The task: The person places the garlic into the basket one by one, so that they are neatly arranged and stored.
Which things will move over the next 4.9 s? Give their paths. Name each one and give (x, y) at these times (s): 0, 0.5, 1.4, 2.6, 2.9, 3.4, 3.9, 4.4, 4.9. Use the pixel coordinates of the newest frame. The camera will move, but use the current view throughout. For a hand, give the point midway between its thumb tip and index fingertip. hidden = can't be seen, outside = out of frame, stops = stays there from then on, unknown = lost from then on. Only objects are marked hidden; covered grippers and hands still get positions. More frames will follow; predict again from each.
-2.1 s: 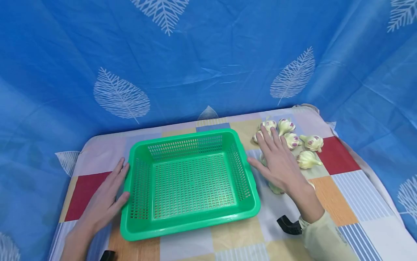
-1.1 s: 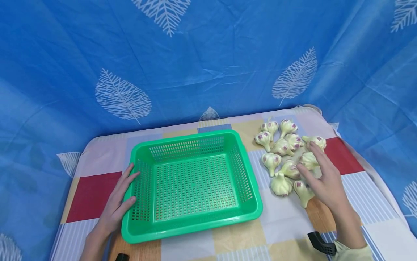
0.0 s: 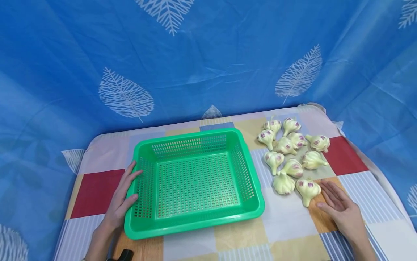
white garlic bulb with purple streaks: (308, 190) (305, 188) (312, 183) (282, 160) (258, 155) (216, 150) (179, 156) (166, 172) (162, 168)
right hand: (325, 192) (308, 186) (317, 181) (285, 157) (260, 152) (216, 149) (177, 157) (162, 174) (158, 172)

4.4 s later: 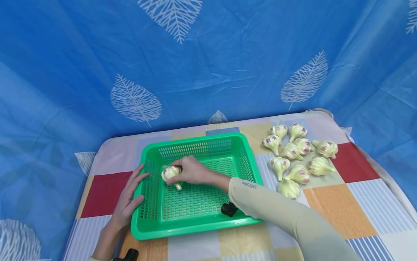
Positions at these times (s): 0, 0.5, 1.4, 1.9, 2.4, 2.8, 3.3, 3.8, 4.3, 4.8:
right hand: (168, 177) (164, 175) (164, 170) (168, 163) (187, 153) (213, 153) (228, 157) (238, 156) (270, 157) (308, 164)

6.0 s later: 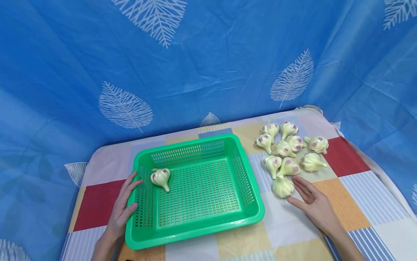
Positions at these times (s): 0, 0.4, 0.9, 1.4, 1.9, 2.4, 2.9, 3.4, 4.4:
white garlic bulb with purple streaks: (283, 187) (283, 185) (283, 185) (284, 184) (282, 175) (271, 165) (238, 159) (212, 155) (180, 164)
right hand: (294, 188) (285, 182) (284, 183) (285, 181) (284, 171) (273, 161) (239, 155) (211, 153) (178, 167)

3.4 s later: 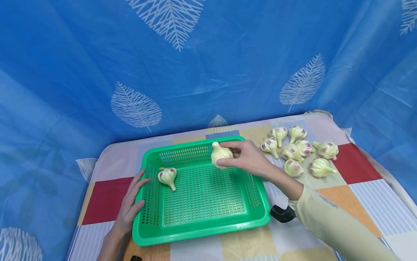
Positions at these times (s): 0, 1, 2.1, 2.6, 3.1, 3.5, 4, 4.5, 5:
white garlic bulb with purple streaks: (222, 156) (188, 163) (181, 174) (182, 175) stops
right hand: (219, 154) (185, 167) (178, 177) (179, 177) (184, 170) (190, 169) (206, 163) (234, 161) (259, 163)

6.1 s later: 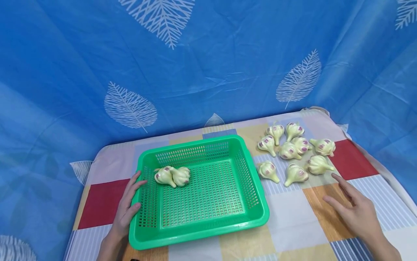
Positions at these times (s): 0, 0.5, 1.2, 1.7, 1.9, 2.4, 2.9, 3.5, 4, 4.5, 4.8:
white garlic bulb with purple streaks: (319, 165) (319, 165) (319, 164) (319, 164) (320, 165) (313, 155) (295, 146) (262, 141) (230, 138) (203, 142) (189, 145)
right hand: (332, 187) (339, 180) (322, 162) (322, 161) (323, 162) (315, 153) (298, 143) (261, 138) (228, 136) (200, 142) (187, 145)

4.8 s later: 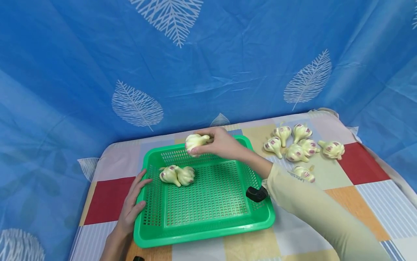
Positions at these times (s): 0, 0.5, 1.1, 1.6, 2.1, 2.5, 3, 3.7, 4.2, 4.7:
white garlic bulb with purple streaks: (195, 144) (188, 154) (199, 166) (200, 170) (202, 168) (225, 172) stops
right hand: (193, 144) (186, 153) (197, 165) (199, 174) (198, 167) (196, 159) (191, 155) (214, 168) (246, 172) (272, 172)

